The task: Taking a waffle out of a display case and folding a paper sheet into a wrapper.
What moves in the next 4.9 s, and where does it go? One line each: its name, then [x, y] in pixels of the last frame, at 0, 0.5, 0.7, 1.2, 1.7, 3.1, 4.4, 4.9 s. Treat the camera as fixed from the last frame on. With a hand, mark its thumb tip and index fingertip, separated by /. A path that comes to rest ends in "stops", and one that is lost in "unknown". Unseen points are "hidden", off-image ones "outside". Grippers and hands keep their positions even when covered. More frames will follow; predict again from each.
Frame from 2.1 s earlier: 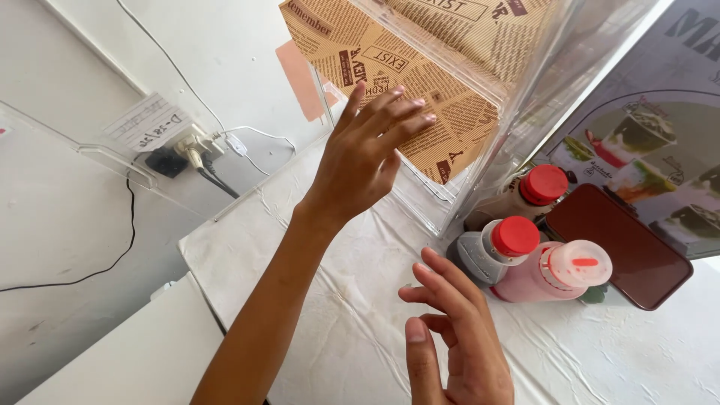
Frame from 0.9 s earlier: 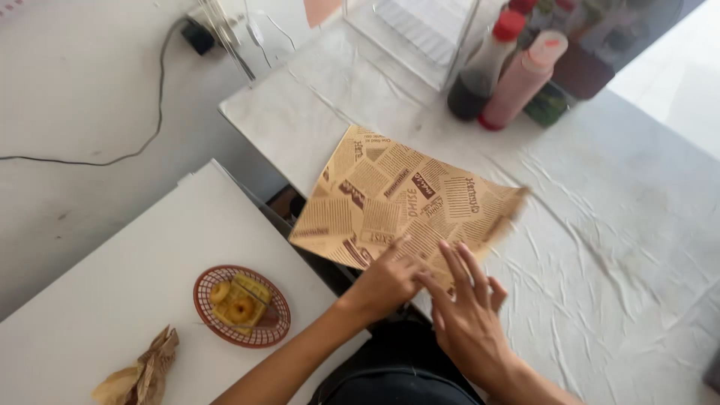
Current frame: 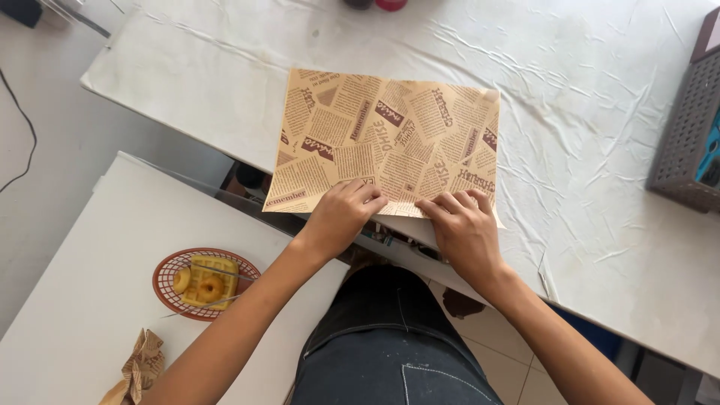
newsprint-patterned brown paper sheet: [386, 146] [392, 145] [398, 143] [438, 324] [437, 224] [417, 221] [411, 216] [409, 214]
left hand: [369, 209]/[382, 199] [326, 198]/[339, 193] [317, 194]/[329, 191] [341, 285]/[348, 282] [387, 143]/[397, 145] [465, 206]/[475, 180] [460, 204]/[469, 178] [458, 201]/[467, 176]
right hand: [428, 212]/[418, 203] [432, 216]/[422, 207] [437, 216]/[427, 207] [581, 336]/[590, 343] [507, 185]/[500, 182] [517, 227]/[500, 196] [455, 224]/[496, 193] [459, 214]/[478, 179]

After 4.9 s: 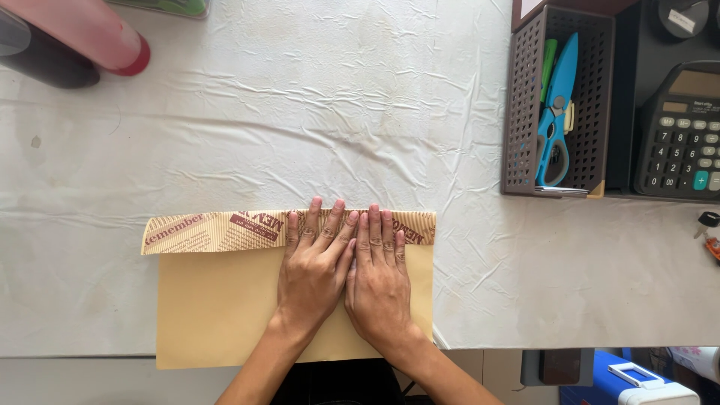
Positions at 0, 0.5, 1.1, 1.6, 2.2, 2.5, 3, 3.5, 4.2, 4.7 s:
newsprint-patterned brown paper sheet: [294, 287] [293, 282] [291, 283] [319, 281] [332, 288] [331, 285] [328, 284] [323, 279] [335, 274] [336, 278]
left hand: [352, 245]/[354, 213] [349, 238]/[349, 204] [349, 239]/[347, 204] [370, 238]/[371, 204] [237, 233]/[231, 201] [229, 225]/[198, 195] [357, 239]/[359, 206] [350, 239]/[369, 204] [262, 227]/[239, 194] [253, 221]/[203, 197]
right hand: [357, 261]/[367, 215] [355, 256]/[365, 211] [382, 253]/[404, 213] [379, 248]/[395, 206] [378, 250]/[387, 209] [369, 249]/[376, 209] [389, 247]/[392, 212] [422, 244]/[432, 209] [383, 241]/[388, 204] [381, 241]/[390, 205]

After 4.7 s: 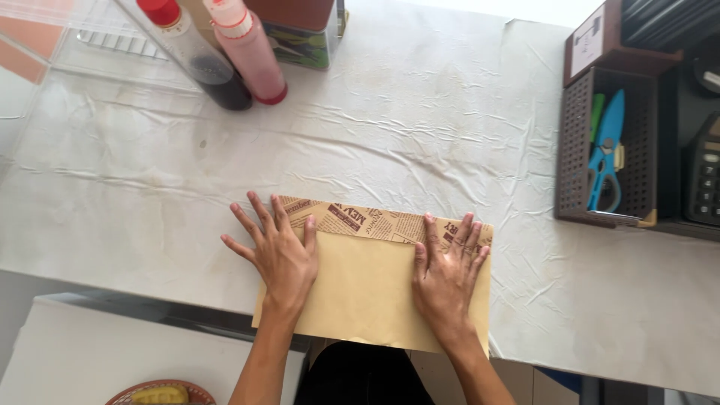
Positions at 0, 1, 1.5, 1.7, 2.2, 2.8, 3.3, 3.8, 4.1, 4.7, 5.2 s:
newsprint-patterned brown paper sheet: [377, 276] [378, 275] [382, 276] [384, 279] [390, 269] [392, 270] [385, 263] [384, 257] [386, 259] [383, 256] [378, 255]
left hand: [311, 220]/[275, 196] [405, 240]/[411, 213] [406, 239]/[413, 214] [407, 241]/[412, 214] [337, 204]/[341, 181] [384, 218]/[386, 187] [411, 225]/[413, 198] [407, 223]/[411, 196] stops
right hand: [419, 245]/[428, 215] [471, 253]/[473, 228] [486, 249]/[493, 226] [421, 246]/[423, 220] [419, 229]/[418, 204] [420, 232]/[422, 207] [424, 234]/[430, 208] [505, 245]/[509, 222] [451, 237]/[458, 212] [417, 223]/[421, 200] [485, 244]/[495, 219]

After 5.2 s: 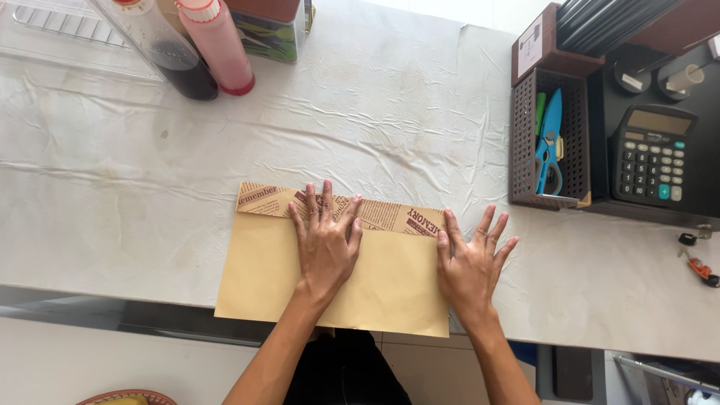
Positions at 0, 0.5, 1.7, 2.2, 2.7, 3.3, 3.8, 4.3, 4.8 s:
newsprint-patterned brown paper sheet: [338, 259] [344, 263] [359, 246] [230, 185] [252, 230] [228, 254] [292, 295] [271, 278] [255, 270]
left hand: [358, 224]/[359, 197] [351, 223]/[346, 194] [320, 192]/[313, 177] [188, 267]/[196, 267] [145, 302]/[154, 287] [142, 310]/[133, 296] [181, 311]/[175, 292] [144, 243]/[137, 215] [145, 216]/[154, 204]
right hand: [437, 236]/[444, 212] [360, 237]/[364, 205] [376, 217]/[394, 173] [352, 246]/[343, 243] [363, 277]/[368, 279] [355, 273]/[354, 267] [256, 294]/[253, 281] [207, 192]/[162, 166] [232, 172]/[213, 173]

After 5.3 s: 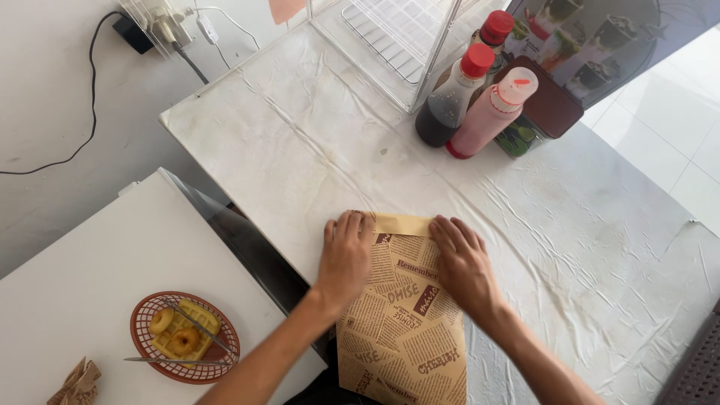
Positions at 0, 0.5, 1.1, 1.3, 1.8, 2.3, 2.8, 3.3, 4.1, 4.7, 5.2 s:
newsprint-patterned brown paper sheet: [403, 309] [399, 301] [405, 297] [406, 297] [408, 296] [407, 295] [403, 302] [412, 308] [416, 312] [417, 295] [431, 319]
left hand: [367, 242]/[370, 218] [406, 252]/[398, 217] [406, 253]/[404, 216] [407, 258]/[402, 218] [400, 246]/[384, 212] [398, 251]/[400, 214] [401, 251]/[402, 218] [405, 250]/[396, 216] [400, 252]/[367, 208] [408, 219]/[408, 203] [356, 244]/[354, 220]
right hand: [438, 249]/[430, 226] [408, 255]/[414, 226] [405, 251]/[416, 222] [404, 250]/[418, 222] [402, 253]/[423, 221] [399, 250]/[416, 217] [433, 257]/[445, 230] [459, 263]/[470, 238] [464, 265]/[483, 240] [476, 398]/outside outside/[475, 395]

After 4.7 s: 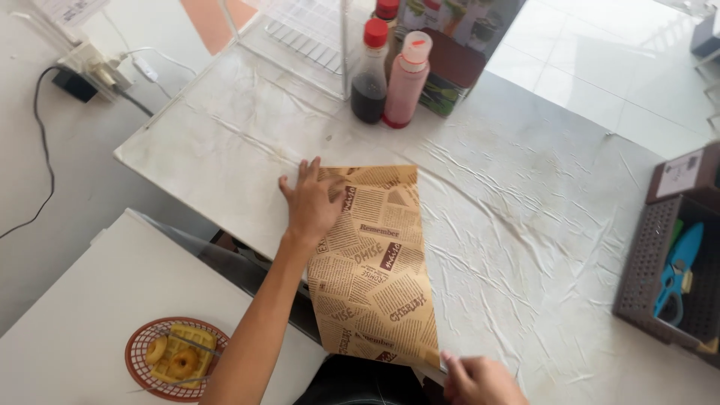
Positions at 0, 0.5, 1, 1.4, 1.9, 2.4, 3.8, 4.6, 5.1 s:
newsprint-patterned brown paper sheet: [371, 264] [383, 282] [410, 246] [388, 230] [394, 224] [387, 212] [386, 219] [392, 221] [402, 219]
left hand: [345, 194]/[343, 180] [294, 225]/[287, 204] [417, 348]/[436, 321] [361, 332]/[374, 320] [344, 308]/[340, 294] [339, 287]/[332, 278] [373, 340]/[378, 304] [352, 349]/[367, 323] [352, 325]/[360, 296]
right hand: [448, 349]/[453, 376] [455, 352]/[446, 347] [475, 319]/[507, 295] [454, 319]/[444, 302] [433, 317]/[434, 313] [427, 292]/[443, 291] [397, 350]/[391, 305] [420, 363]/[430, 312] [425, 360]/[417, 301]

